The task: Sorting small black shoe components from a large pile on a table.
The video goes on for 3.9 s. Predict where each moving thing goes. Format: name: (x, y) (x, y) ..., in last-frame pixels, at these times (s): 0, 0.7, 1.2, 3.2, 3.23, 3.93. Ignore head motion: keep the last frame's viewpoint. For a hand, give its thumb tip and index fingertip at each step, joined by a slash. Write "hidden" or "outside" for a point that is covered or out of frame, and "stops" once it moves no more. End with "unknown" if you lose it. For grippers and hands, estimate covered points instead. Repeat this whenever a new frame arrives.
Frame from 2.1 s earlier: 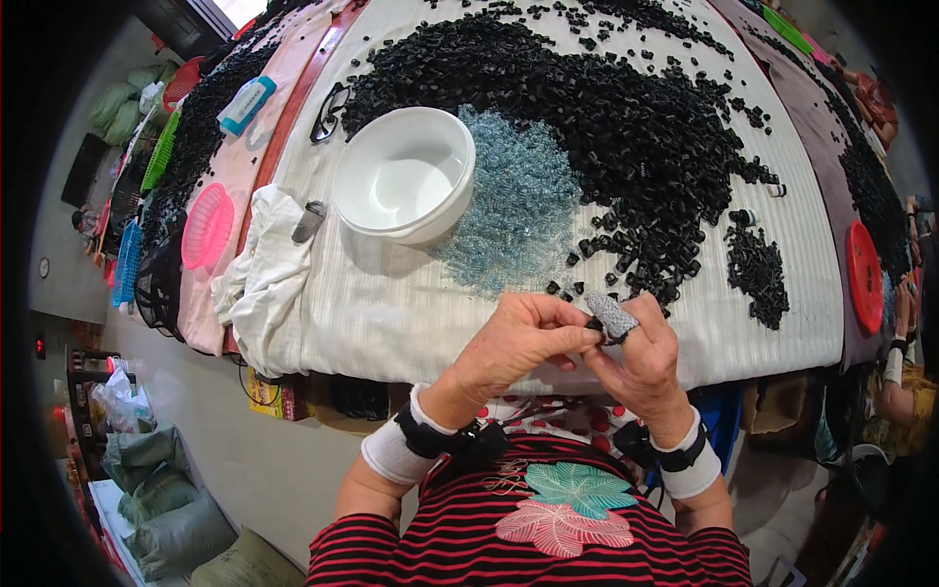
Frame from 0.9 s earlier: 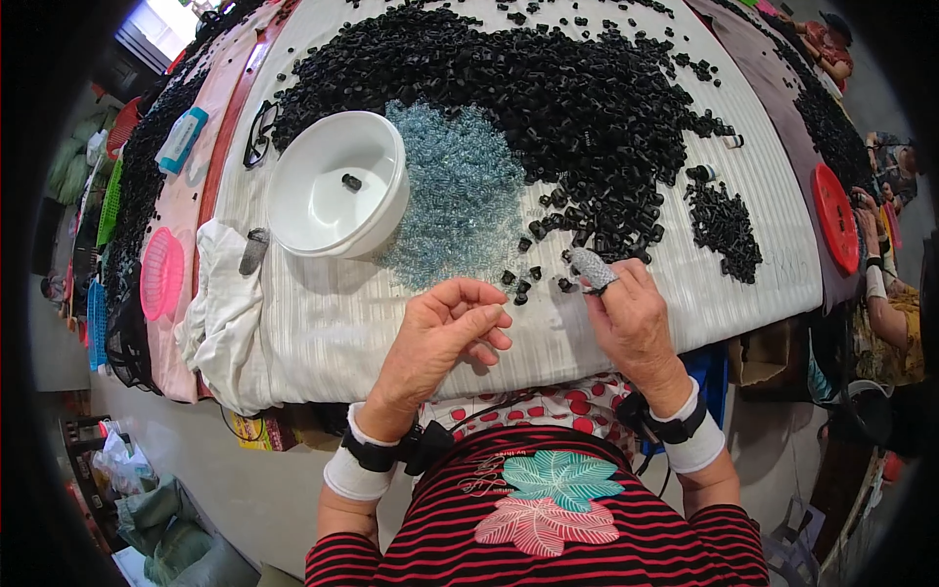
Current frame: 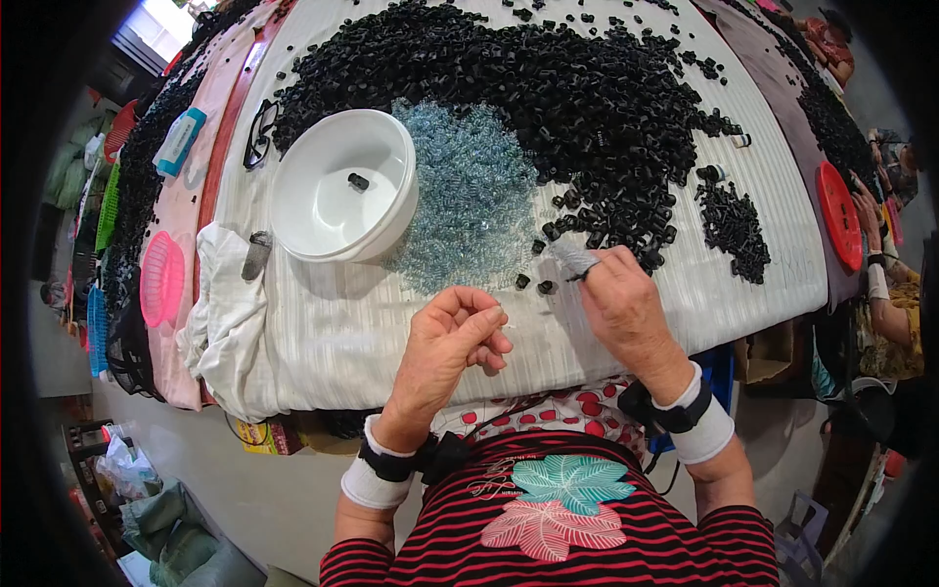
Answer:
left hand: (492, 310)/(493, 309) (500, 320)/(500, 318) (502, 317)/(502, 316) (501, 307)/(502, 292) (501, 307)/(502, 291) (525, 303)/(519, 280)
right hand: (587, 286)/(576, 266) (574, 293)/(580, 286) (583, 241)/(582, 238) (587, 277)/(594, 274) (583, 278)/(589, 275) (599, 294)/(603, 236)

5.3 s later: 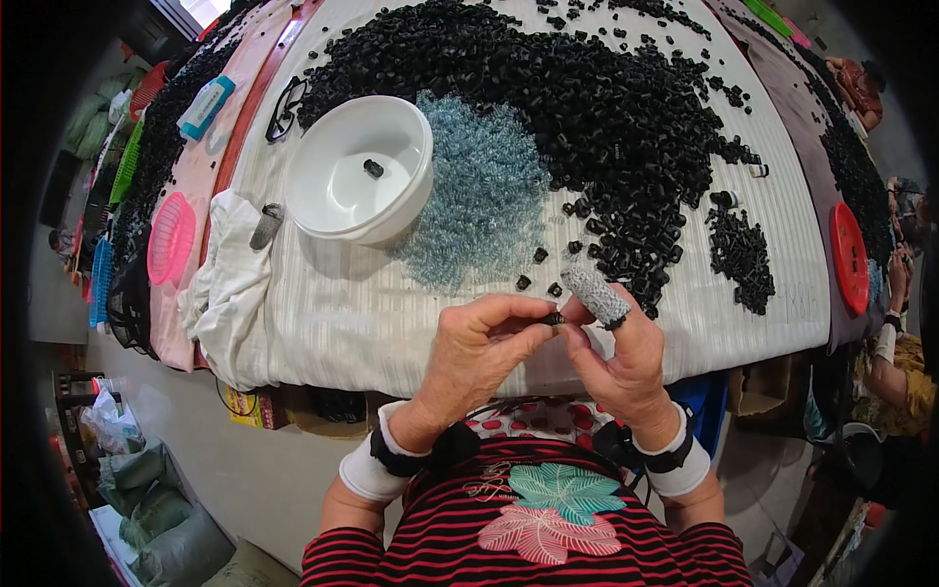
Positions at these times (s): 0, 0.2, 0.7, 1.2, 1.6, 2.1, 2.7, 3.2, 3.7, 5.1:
black plastic component: (552, 318) (552, 318) (507, 297) (506, 303) (529, 309) (532, 309) (531, 300) (539, 307) (544, 313) (547, 329)
small black plastic cap: (555, 289) (555, 289) (555, 289) (549, 293) (544, 297) (541, 301) (535, 297) hidden hidden hidden
left hand: (546, 331)/(545, 305) (545, 334)/(546, 309) (505, 310)/(504, 296) (503, 319)/(501, 302) (527, 324)/(524, 302) (530, 322)/(529, 305) (524, 306)/(528, 302) (528, 311)/(537, 306) (533, 313)/(539, 309) (534, 331)/(541, 329)
right hand: (573, 327)/(575, 292) (575, 327)/(577, 283) (580, 285)/(589, 286) (566, 298)/(566, 291) (553, 308)/(564, 277) (554, 308)/(565, 277) (537, 330)/(558, 299) (531, 337)/(550, 310) (538, 336)/(565, 323) (537, 348)/(563, 334)

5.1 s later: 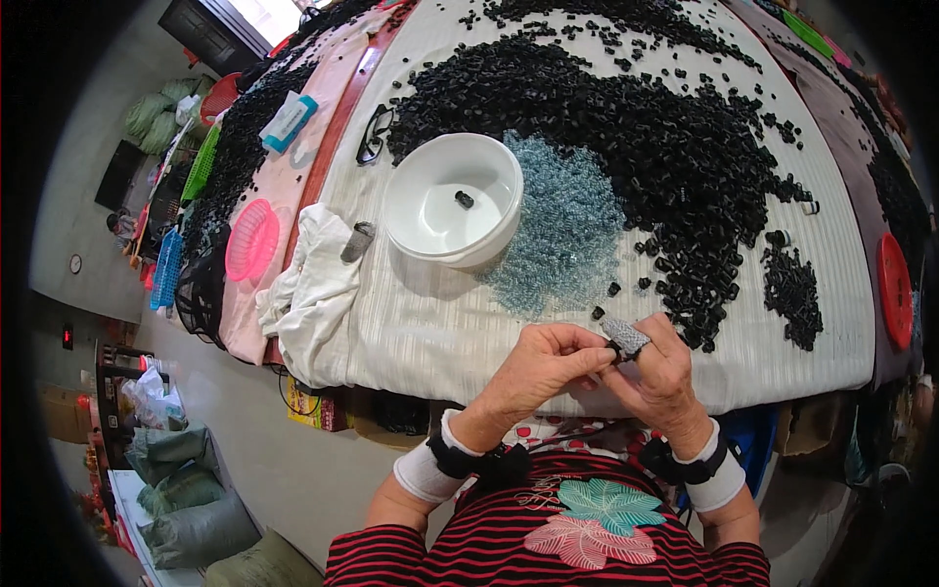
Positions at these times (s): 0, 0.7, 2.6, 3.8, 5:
black plastic component: (615, 351) (456, 239) stops
left hand: (602, 353)/(608, 353) (412, 214)/(423, 214) (569, 327)/(586, 313) (576, 332)/(595, 321) (586, 334)/(592, 330)
right hand: (603, 370)/(627, 358) (672, 328)/(680, 326) (694, 307)/(691, 296) (668, 295)/(653, 262) (588, 366)/(587, 333)

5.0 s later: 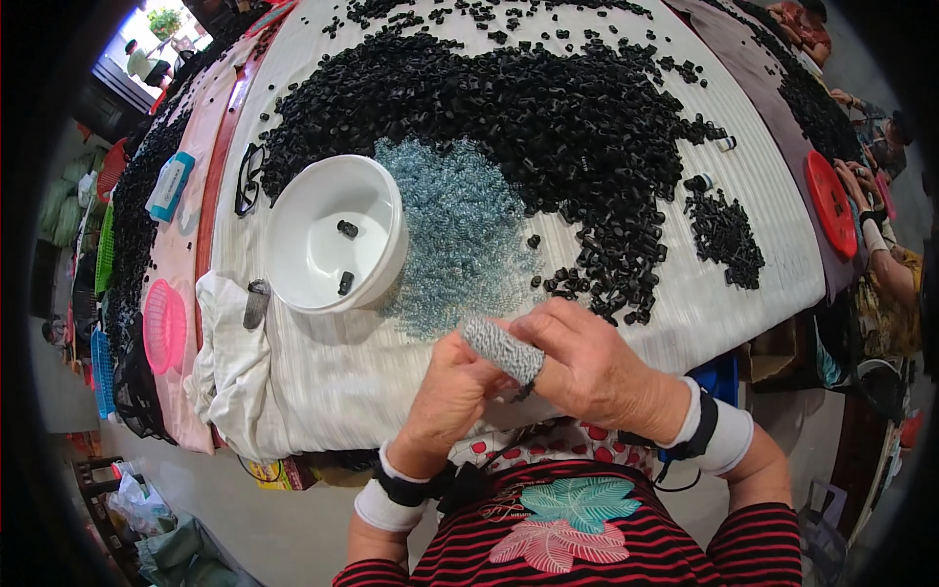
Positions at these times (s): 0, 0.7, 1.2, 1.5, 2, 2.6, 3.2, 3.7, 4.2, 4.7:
black plastic component: hidden (482, 366) (489, 363) (488, 364) (510, 360) (544, 351) (545, 351) (546, 350) (485, 345) (503, 353)
left hand: (514, 345)/(520, 337) (464, 363)/(471, 358) (477, 369)/(481, 355) (478, 370)/(482, 352) (498, 371)/(507, 347) (542, 368)/(538, 342) unknown
right hand: (525, 380)/(515, 348) (595, 305)/(597, 302) (582, 318)/(579, 313) (576, 321)/(577, 316) (576, 330)/(576, 299) (564, 351)/(565, 319) (568, 353)/(567, 337) (567, 358)/(563, 331) (559, 338)/(554, 322) (550, 348)/(555, 342)

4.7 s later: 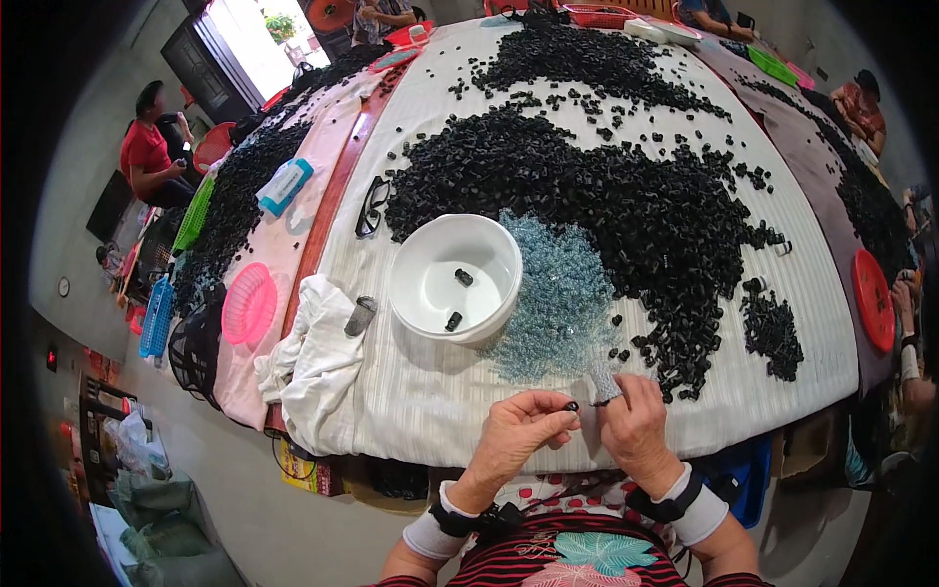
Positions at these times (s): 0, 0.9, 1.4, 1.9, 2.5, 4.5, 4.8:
black plastic component: (571, 406) (621, 398) (612, 390) (609, 392) (602, 389) (478, 269) (478, 269)
small black plastic cap: hidden hidden (629, 381) (617, 384) (607, 385) hidden hidden
left hand: (565, 417)/(568, 406) (618, 408)/(619, 394) (610, 407)/(606, 386) (609, 407)/(603, 387) (602, 397)/(600, 388) (458, 317)/(483, 314) (574, 378)/(582, 373)
right hand: (609, 409)/(615, 405) (630, 397)/(632, 373) (633, 387)/(650, 358) (624, 389)/(633, 367) (621, 392)/(622, 376) (647, 353)/(651, 350) (647, 355)/(647, 354)

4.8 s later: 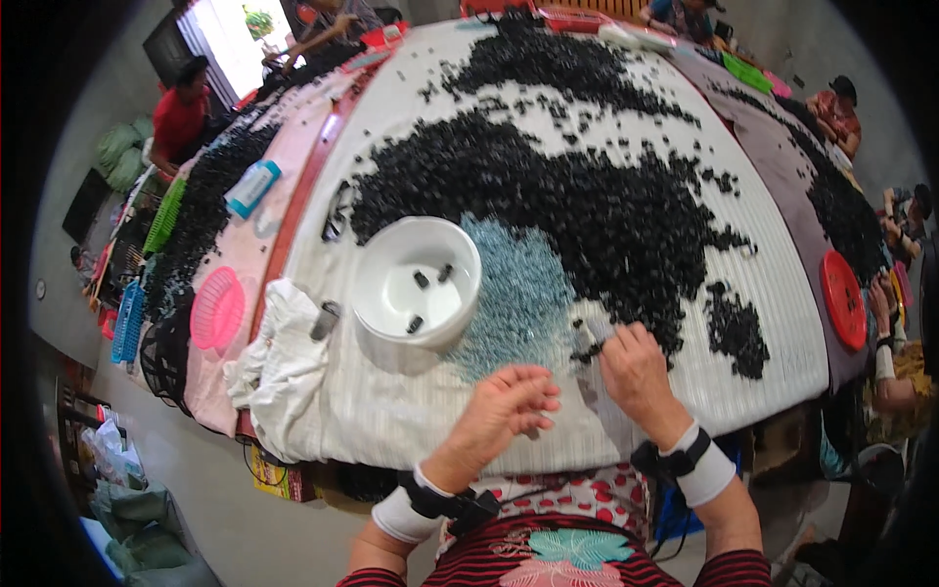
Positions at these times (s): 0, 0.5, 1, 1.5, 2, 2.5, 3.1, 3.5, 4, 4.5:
left hand: (537, 381)/(545, 376) (564, 382)/(569, 377) (558, 392)/(565, 386) (556, 392)/(570, 386) (560, 390)/(572, 385) (558, 384)/(564, 378) (563, 400)/(566, 397) (571, 415)/(584, 391) (566, 424)/(579, 392) (565, 393)/(556, 324)
right hand: (610, 358)/(611, 357) (612, 366)/(614, 356) (610, 366)/(610, 361) (635, 360)/(629, 345) (636, 351)/(632, 342) (582, 390)/(575, 371) (577, 420)/(577, 396) (586, 432)/(573, 400) (570, 442)/(562, 407) (611, 407)/(614, 357)

